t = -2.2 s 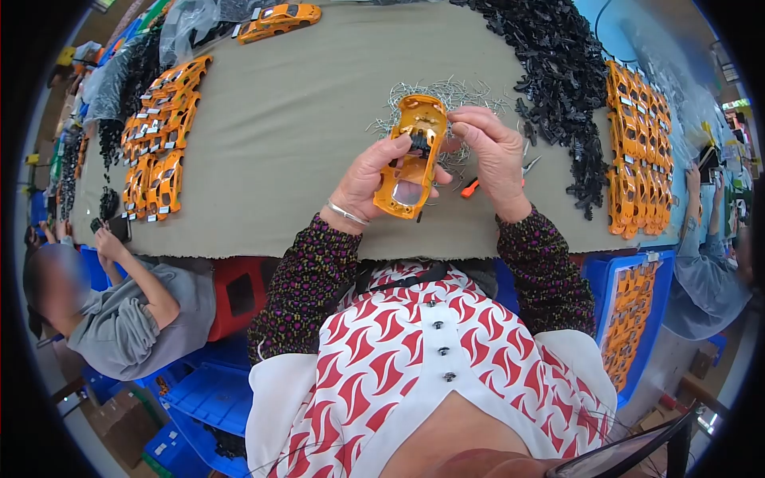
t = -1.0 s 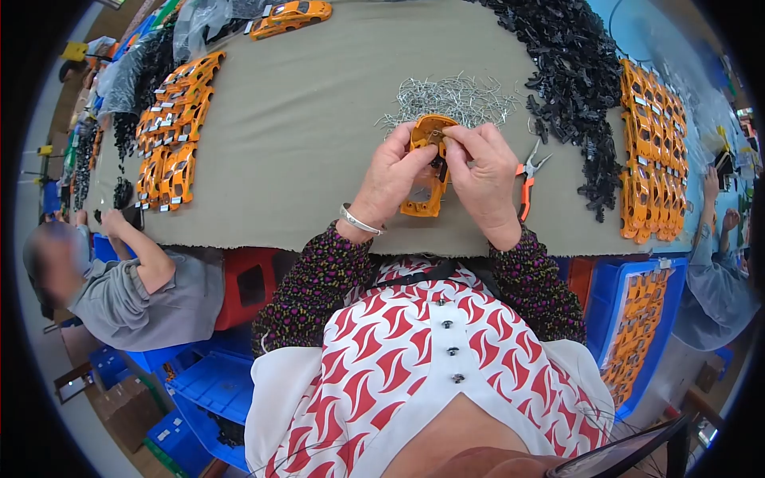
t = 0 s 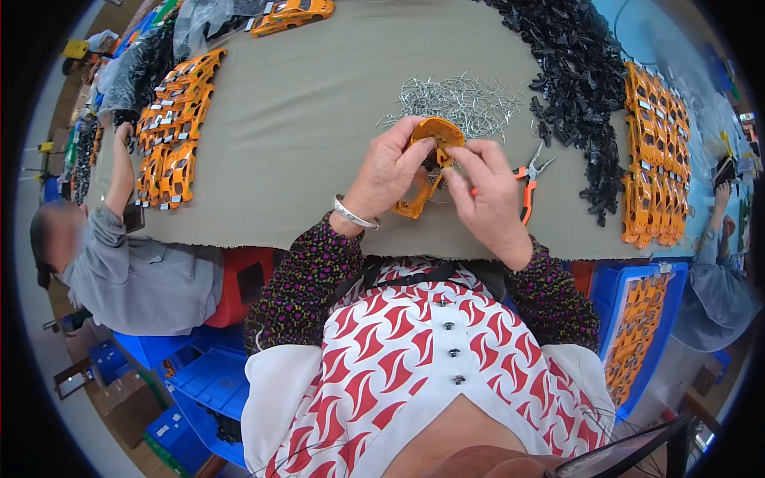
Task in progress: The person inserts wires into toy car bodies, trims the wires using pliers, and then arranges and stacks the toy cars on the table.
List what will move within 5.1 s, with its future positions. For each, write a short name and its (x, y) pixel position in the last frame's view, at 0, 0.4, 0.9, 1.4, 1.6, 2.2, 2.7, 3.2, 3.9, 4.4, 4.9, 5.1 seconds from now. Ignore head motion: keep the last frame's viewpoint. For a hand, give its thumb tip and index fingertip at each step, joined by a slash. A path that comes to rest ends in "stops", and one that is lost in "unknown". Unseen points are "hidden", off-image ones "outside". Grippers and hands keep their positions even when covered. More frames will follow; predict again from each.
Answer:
orange toy car body: (426, 168) (414, 147) (383, 145) (441, 171) (430, 175) (432, 178) (430, 179) (377, 199) stops
orange-handled pliers: (527, 179) (527, 179) (527, 179) (527, 179) (527, 179) (527, 179) (527, 179) (502, 200) (453, 135) (421, 144) (431, 148) (432, 149)
bent metal wire: hidden hidden hidden (475, 128) (471, 132) (443, 146) (441, 150) (402, 181) (401, 179) hidden hidden hidden
left hand: (427, 141)/(435, 130) (431, 124)/(438, 108) (395, 130)/(398, 114) (450, 156)/(464, 137) (435, 147)/(453, 143) (435, 158)/(440, 133) (431, 151)/(438, 138) (397, 172)/(410, 167) (394, 180)/(412, 175) (386, 174)/(409, 166) stops
right hand: (457, 168)/(455, 150) (496, 157)/(493, 148) (464, 136)/(460, 128) (476, 134)/(471, 124) (483, 135)/(481, 129) (458, 153)/(455, 141) (451, 161)/(452, 149) (519, 227)/(491, 182) (548, 95)/(469, 52) (476, 119)/(443, 80) (488, 123)/(466, 99) (490, 123)/(466, 96)

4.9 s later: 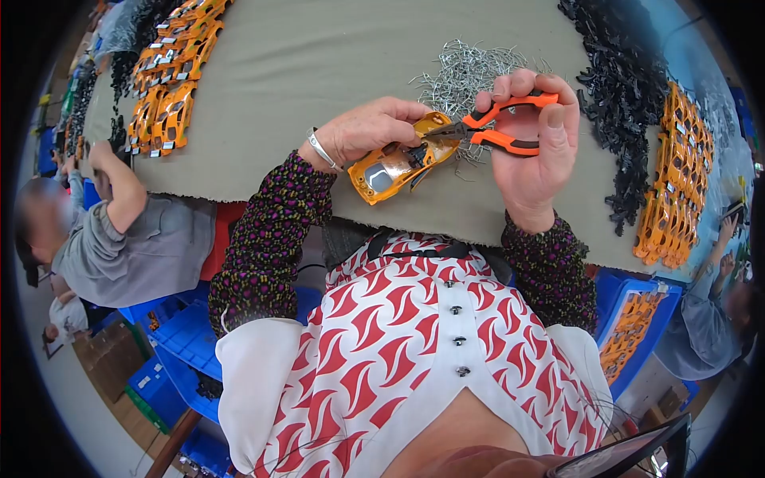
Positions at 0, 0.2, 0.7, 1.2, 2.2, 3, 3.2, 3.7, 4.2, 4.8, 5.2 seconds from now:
orange toy car body: (402, 161) (403, 163) (402, 167) (401, 170) (399, 170) (370, 165) (359, 147) (351, 143) (359, 137) (364, 136) (328, 136)
orange-handled pliers: (493, 125) (492, 125) (499, 118) (485, 120) (483, 129) (475, 150) (452, 147) (407, 136) (402, 138) (415, 140) (411, 143)
left hand: (416, 142)/(444, 133) (419, 142)/(442, 135) (421, 142)/(441, 141) (424, 142)/(442, 139) (419, 140)/(437, 134) (377, 145)/(385, 117) (364, 165)/(359, 118) (372, 182)/(364, 118) (374, 183)/(372, 122) (370, 181)/(373, 126) unknown
right hand: (564, 114)/(542, 80) (564, 115)/(540, 77) (588, 97)/(516, 61) (545, 86)/(491, 73) (547, 100)/(505, 73) (556, 165)/(508, 113) (522, 157)/(476, 107) (443, 136)/(405, 93) (396, 145)/(384, 103) (460, 151)/(416, 93) (415, 134)/(392, 97)

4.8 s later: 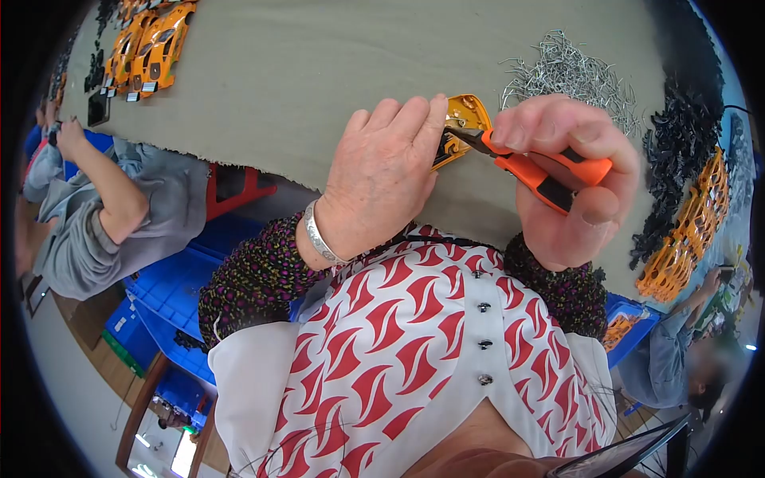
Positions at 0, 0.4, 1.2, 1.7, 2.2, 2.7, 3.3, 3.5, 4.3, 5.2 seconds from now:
orange toy car body: (457, 129) (419, 103) (351, 64) (214, 20) (157, 65) (156, 49) hidden hidden (163, 49) (163, 49)
orange-handled pliers: (526, 161) (519, 162) (581, 215) (603, 191) (603, 191) (603, 191) (603, 191) (603, 191) (603, 213) (606, 210)
right hand: (609, 237)/(585, 134) (579, 203)/(549, 119) (556, 222)/(584, 170) (596, 264)/(629, 239) (609, 243)/(628, 243) (637, 254)/(661, 254) (649, 192)/(677, 187) (632, 167)/(648, 156) (591, 226)/(613, 195) (572, 232)/(604, 185)

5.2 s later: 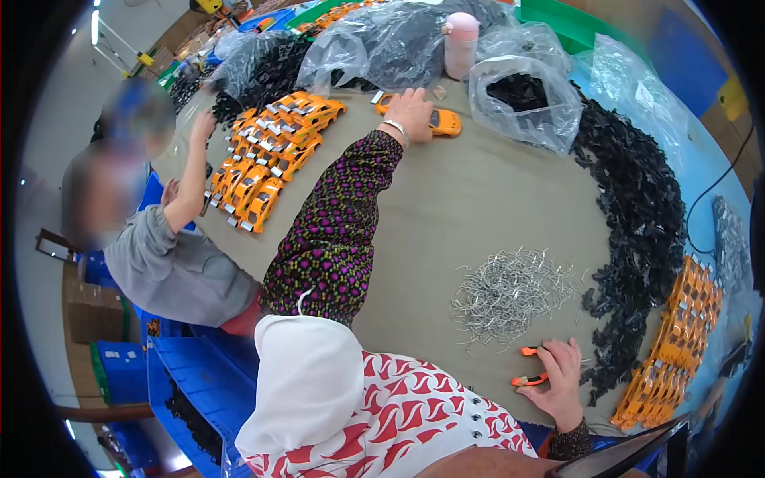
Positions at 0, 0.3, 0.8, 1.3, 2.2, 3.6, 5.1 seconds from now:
orange toy car body: (435, 121) (422, 118) (414, 134) (395, 264) (445, 328) (449, 341) (423, 336)
orange-handled pliers: (535, 367) (545, 366) (597, 386) (531, 389) (488, 394) (488, 394) (500, 391)
bent metal wire: hidden hidden hidden hidden (510, 274) (460, 321) (449, 327)
left hand: (421, 127)/(427, 105) (411, 136)/(419, 109) (405, 154)/(402, 138) (392, 278)/(405, 237) (446, 300)/(469, 309) (448, 315)/(466, 308) (443, 326)/(457, 324)
right hand: (519, 390)/(540, 350) (531, 383)/(554, 347) (602, 378)/(627, 344) (515, 388)/(541, 351) (507, 282)/(515, 270) (474, 328)/(473, 321) (515, 387)/(518, 352)

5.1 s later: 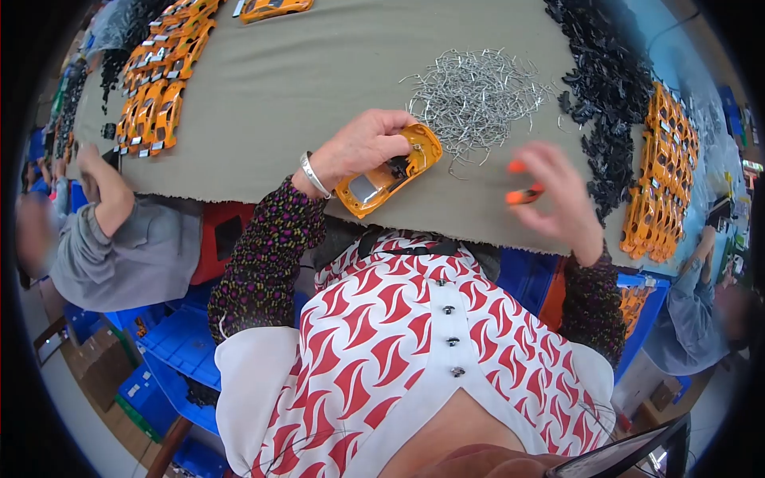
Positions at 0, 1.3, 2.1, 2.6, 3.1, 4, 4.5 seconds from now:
orange toy car body: (388, 171) (392, 177) (371, 165) (133, 123) (152, 104) (154, 118) (154, 118)
orange toy car body: (275, 6) (275, 6) (275, 6) (275, 6) (275, 6) (285, 4) (311, 37)
orange-handled pliers: (526, 185) (452, 164) (565, 178) (568, 169) (571, 163) (502, 187) (535, 175)
left hand: (408, 147)/(425, 143) (413, 150)/(426, 145) (376, 140)/(394, 119) (137, 83)/(134, 76) (178, 97)/(159, 83) (271, 11)/outside (310, 57)/(307, 25)
right hand: (523, 205)/(516, 152) (528, 204)/(487, 137) (600, 204)/(581, 153) (617, 184)/(595, 140) (624, 174)/(602, 133) (476, 185)/(482, 133) (454, 136)/(449, 126)

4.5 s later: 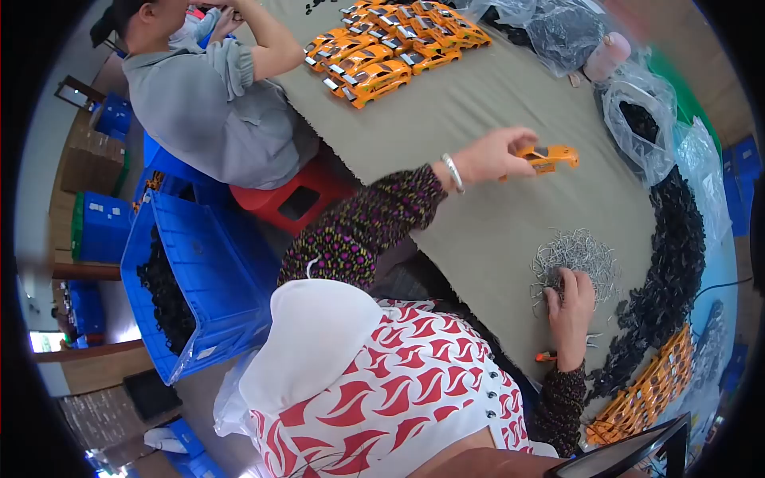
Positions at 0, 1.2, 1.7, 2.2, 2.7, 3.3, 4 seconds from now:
orange toy car body: (540, 159) (552, 273) (553, 277) (550, 277) (546, 273) (531, 263) (509, 261)
orange-handled pliers: (559, 351) (559, 351) (559, 351) (559, 351) (559, 351) (559, 351) (629, 330)
bent metal wire: hidden (574, 263) (568, 263) (567, 263) (565, 259) (550, 250) (533, 267)
left hand: (528, 169)/(539, 145) (567, 252)/(570, 252) (564, 268)/(567, 258) (566, 260)/(565, 258) (560, 261)/(564, 254) (551, 245)/(556, 243) (536, 264)/(539, 270)
right hand: (557, 285)/(561, 277) (579, 276)/(578, 274) (575, 271)/(569, 276) (574, 270)/(568, 277) (573, 262)/(569, 275) (583, 312)/(589, 294) (616, 331)/(636, 303)

